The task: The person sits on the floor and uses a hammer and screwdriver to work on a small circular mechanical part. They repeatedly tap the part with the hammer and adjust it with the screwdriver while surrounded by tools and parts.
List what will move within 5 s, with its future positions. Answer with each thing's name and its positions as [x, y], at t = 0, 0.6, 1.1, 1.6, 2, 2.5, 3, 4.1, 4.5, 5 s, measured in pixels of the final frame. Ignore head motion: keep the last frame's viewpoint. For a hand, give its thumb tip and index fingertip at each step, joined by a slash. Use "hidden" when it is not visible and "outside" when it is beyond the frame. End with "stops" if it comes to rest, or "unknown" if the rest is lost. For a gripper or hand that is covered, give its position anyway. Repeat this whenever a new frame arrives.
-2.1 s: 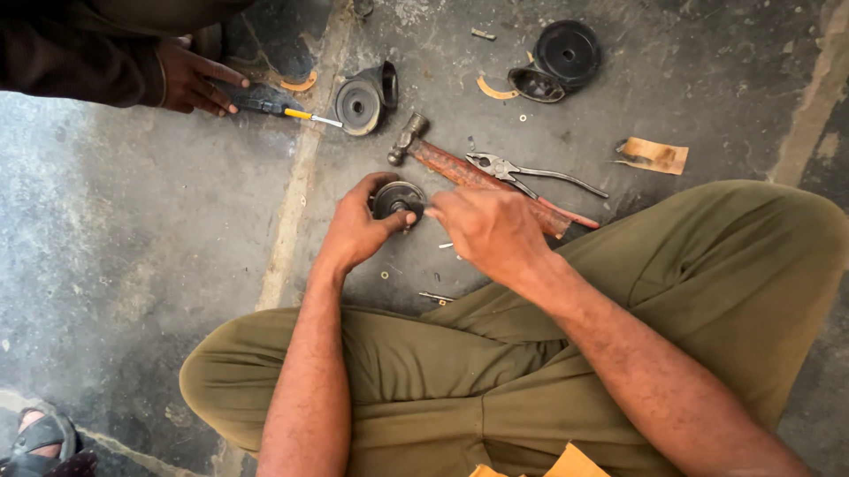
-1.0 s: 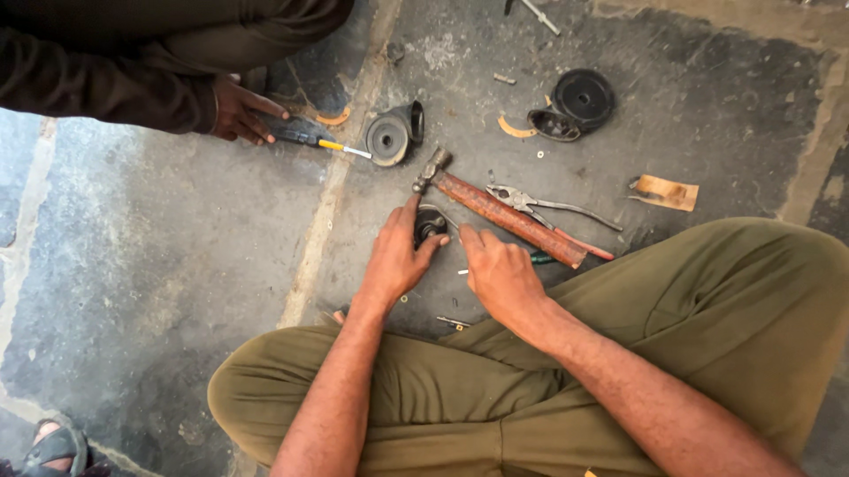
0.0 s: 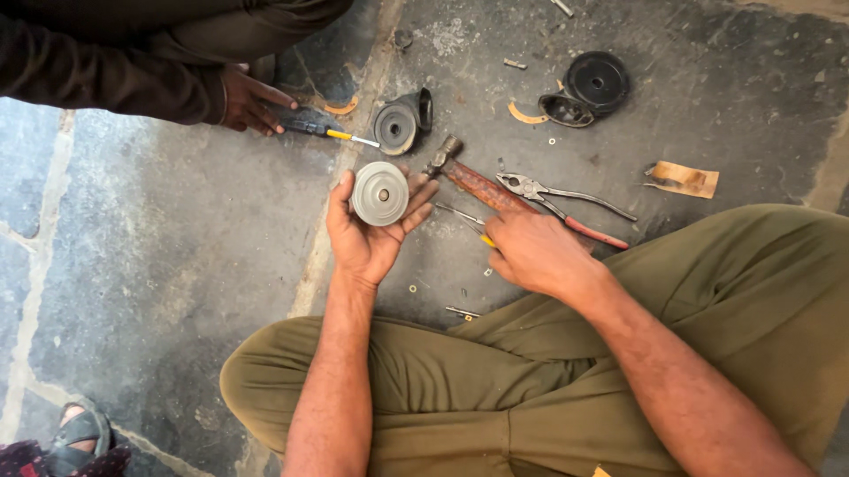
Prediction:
small round metal horn part: [381, 193] [403, 192] [432, 211] [433, 212] [431, 210] [406, 206] [413, 209] [404, 209] [414, 196] [435, 212]
green and yellow screwdriver: [490, 241] [475, 194] [469, 220] [470, 228] [468, 229] [472, 216] [484, 210] [478, 216] [476, 201] [497, 204]
left hand: [345, 177]/[399, 171] [418, 193]/[406, 176] [453, 227]/[423, 194] [455, 226]/[422, 193] [455, 226]/[421, 190] [427, 226]/[408, 190] [430, 230]/[416, 190] [424, 226]/[404, 196] [438, 211]/[411, 180] [447, 231]/[432, 189]
right hand: [496, 251]/[498, 237] [472, 208]/[479, 180] [475, 237]/[468, 211] [482, 258]/[478, 223] [485, 274]/[478, 224] [474, 226]/[483, 222] [490, 216]/[494, 208] [486, 219]/[476, 207] [476, 218]/[484, 193] [500, 217]/[508, 198]

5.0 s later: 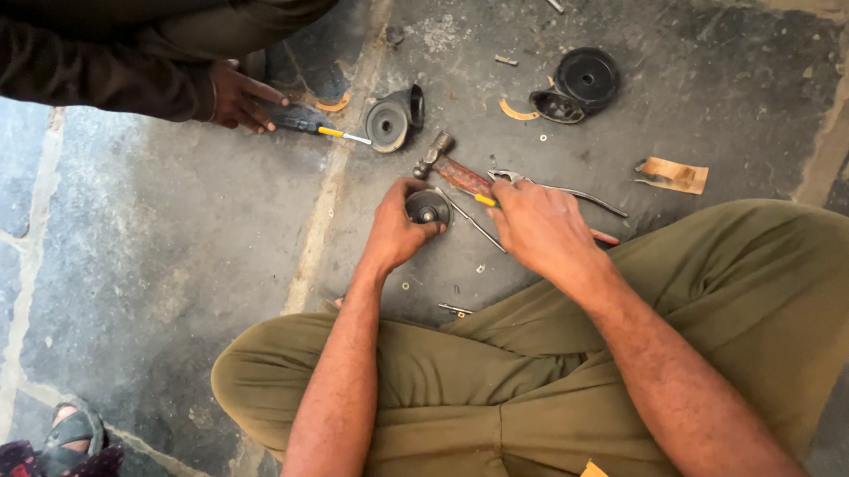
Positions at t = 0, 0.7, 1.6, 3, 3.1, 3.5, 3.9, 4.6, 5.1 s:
small round metal horn part: [427, 209] [430, 202] [433, 196] [433, 199] [435, 197] [434, 190] [427, 192] [435, 186] [441, 197]
ball-peen hammer with wooden handle: [475, 184] [475, 184] [475, 184] [475, 184] [475, 184] [487, 155] [485, 137] [477, 223] [470, 201]
green and yellow screwdriver: [488, 201] [486, 216] hidden [447, 258] stops
thin metal punch rod: [472, 221] [472, 221] [472, 221] [434, 185] [430, 182] [423, 183] [427, 192] [431, 181] [429, 182]
left hand: [439, 228]/[423, 187] [441, 225]/[409, 187] [421, 207]/[419, 170] [450, 201]/[449, 177] [451, 199]/[445, 188] [451, 195]/[441, 190] [451, 199]/[444, 195] [454, 195]/[444, 188] [459, 194]/[449, 186]
right hand: [491, 214]/[499, 195] [514, 231]/[513, 221] [500, 211]/[512, 196] [431, 202]/[433, 190] [442, 181]/[444, 160] [486, 178]/[501, 139] [477, 149]/[486, 126] [460, 233]/[439, 187] [477, 231]/[458, 175]

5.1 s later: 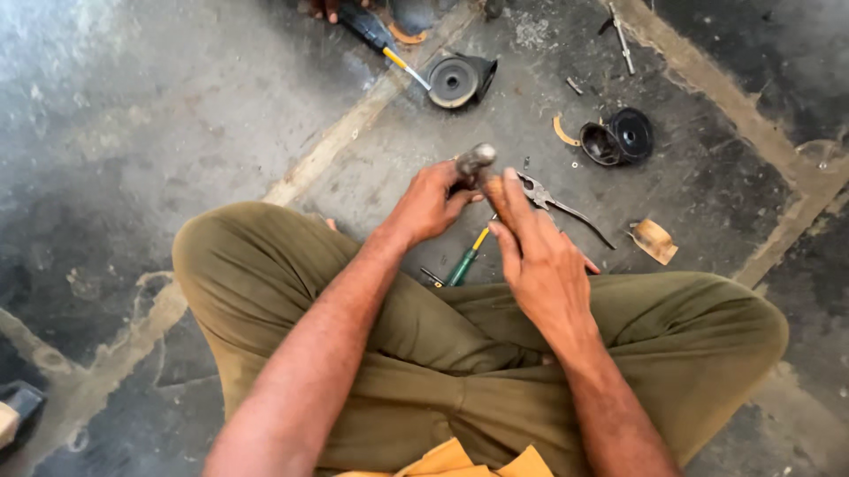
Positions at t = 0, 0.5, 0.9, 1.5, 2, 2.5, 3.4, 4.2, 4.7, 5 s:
small round metal horn part: [460, 184] [460, 177] [460, 176] [464, 177] [466, 168] [463, 172] [458, 164] [460, 161] [453, 160] [462, 168]
ball-peen hammer with wooden handle: [505, 205] [513, 215] [527, 190] [561, 206] [592, 186] [589, 183] [569, 208] [559, 200] [508, 201] [548, 208]
thin metal punch rod: [475, 167] [472, 168] [470, 168] [477, 166] [483, 173] [464, 155] [474, 171] [466, 154] stops
left hand: [479, 191]/[472, 179] [476, 181]/[467, 173] [475, 185]/[466, 176] [472, 188]/[465, 178] [478, 193]/[469, 178] [470, 179]/[465, 169] [477, 188]/[468, 175] [469, 184]/[463, 171] stops
right hand: [502, 234]/[518, 179] [501, 241]/[523, 188] [514, 220]/[546, 160] [532, 220]/[572, 172] [568, 199]/[614, 156] [561, 196]/[607, 154] [545, 233]/[595, 189] [536, 230]/[575, 181] [504, 234]/[521, 182] [542, 224]/[566, 175]

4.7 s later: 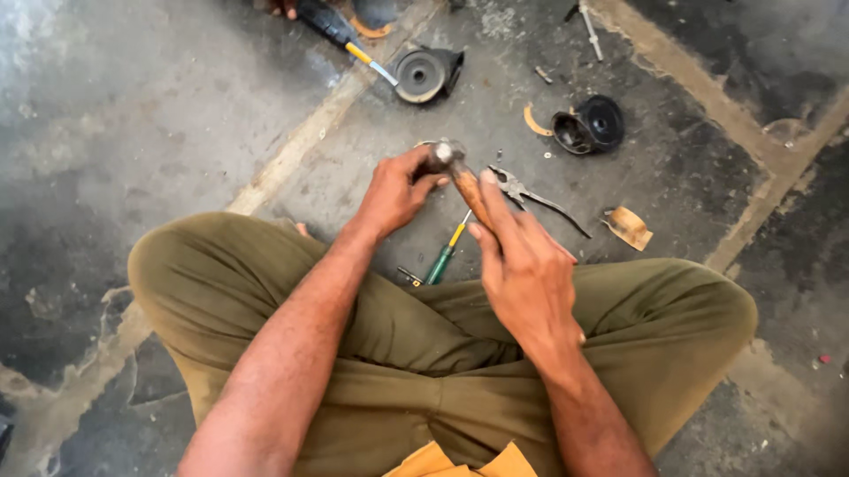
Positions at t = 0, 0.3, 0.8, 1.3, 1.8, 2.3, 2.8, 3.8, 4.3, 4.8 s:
small round metal horn part: [426, 162] [436, 169] [434, 165] [431, 168] [439, 168] [438, 167] [440, 164] [439, 185] [427, 201] [426, 204]
ball-peen hammer with wooden handle: [475, 199] [510, 202] [539, 198] [510, 221] [522, 231] [494, 188] [522, 177] [513, 199] [499, 182] [499, 182]
thin metal punch rod: [439, 152] [438, 150] [451, 174] [444, 170] [445, 161] [440, 154] [440, 154] [443, 178] [466, 190] [489, 203]
left hand: [443, 180]/[436, 166] [446, 177]/[436, 170] [451, 190]/[442, 177] [449, 188]/[442, 172] [448, 185]/[437, 175] [449, 180]/[436, 171] [446, 180]/[436, 167] [453, 203]/[444, 192] [434, 211]/[434, 187] [433, 209]/[427, 186]
right hand: [478, 232]/[490, 180] [513, 219]/[533, 170] [531, 224]/[557, 178] [499, 244]/[528, 197] [511, 233]/[557, 189] [489, 209]/[518, 157] [513, 205]/[542, 159] [475, 193]/[491, 159] [464, 192]/[470, 181] [527, 201]/[535, 201]

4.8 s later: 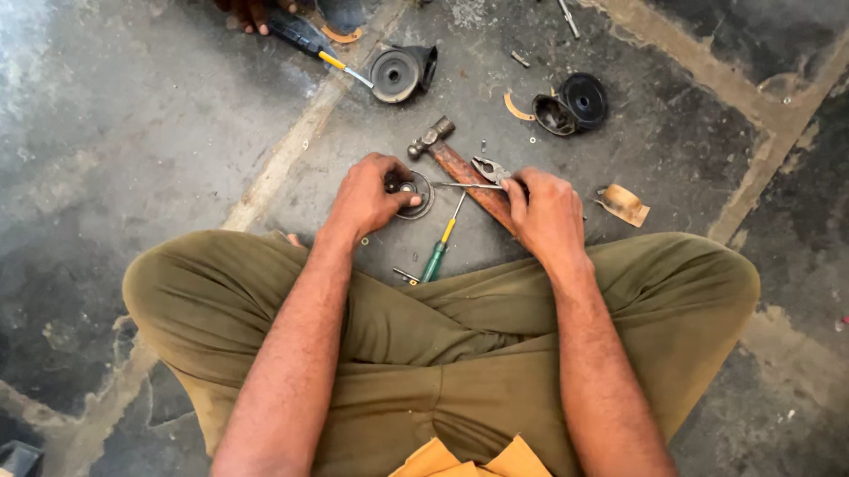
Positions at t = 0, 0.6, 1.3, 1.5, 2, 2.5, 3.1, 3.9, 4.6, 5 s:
small round metal horn part: [410, 195] [409, 191] [413, 193] [413, 193] [415, 193] [415, 195] [413, 190] [410, 183] [392, 165] [394, 165]
ball-peen hammer with wooden handle: [478, 184] [478, 184] [478, 184] [478, 184] [478, 184] [478, 184] [478, 184] [457, 148] [499, 165] [511, 163]
thin metal punch rod: [472, 186] [443, 196] [436, 206] [434, 206] [434, 202] [438, 199] [427, 183] [414, 162] [422, 171] [423, 175]
left hand: [417, 199]/[409, 176] [418, 198]/[399, 174] [418, 202]/[396, 168] [419, 201]/[400, 168] [421, 201]/[416, 175] [419, 195]/[416, 179] [431, 197]/[426, 173] [422, 187]/[420, 180] stops
right hand: [511, 180]/[519, 179] [451, 188]/[461, 179] [442, 204]/[447, 194] [442, 205]/[447, 195] [446, 200]/[449, 191] [448, 202]/[451, 193] [427, 188]/[428, 178] [461, 152]/[473, 134] [505, 189]/[525, 151] [505, 183]/[524, 147]

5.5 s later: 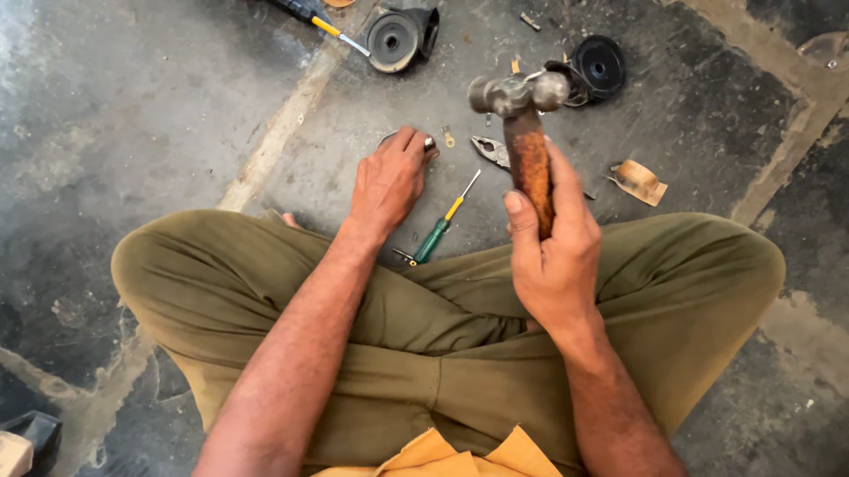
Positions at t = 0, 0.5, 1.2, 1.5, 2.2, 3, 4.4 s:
small round metal horn part: [402, 147] [405, 146] hidden hidden hidden [413, 167] [405, 159]
ball-peen hammer with wooden handle: [531, 166] [567, 164] [608, 163] [665, 165] [531, 174] [530, 180] [557, 208]
thin metal punch rod: [427, 144] [435, 135] [437, 142] [426, 134] hidden hidden [389, 128]
left hand: [434, 154]/[421, 149] [433, 158]/[427, 150] [433, 159]/[425, 148] [431, 154]/[420, 142] [426, 155]/[424, 144] [424, 152]/[419, 148] [412, 150]/[409, 146]
right hand: [513, 193]/[546, 145] [513, 195]/[549, 150] [523, 195]/[568, 149] [524, 205]/[570, 152] [462, 207]/[483, 148] [462, 192]/[484, 129] [470, 182]/[505, 113]

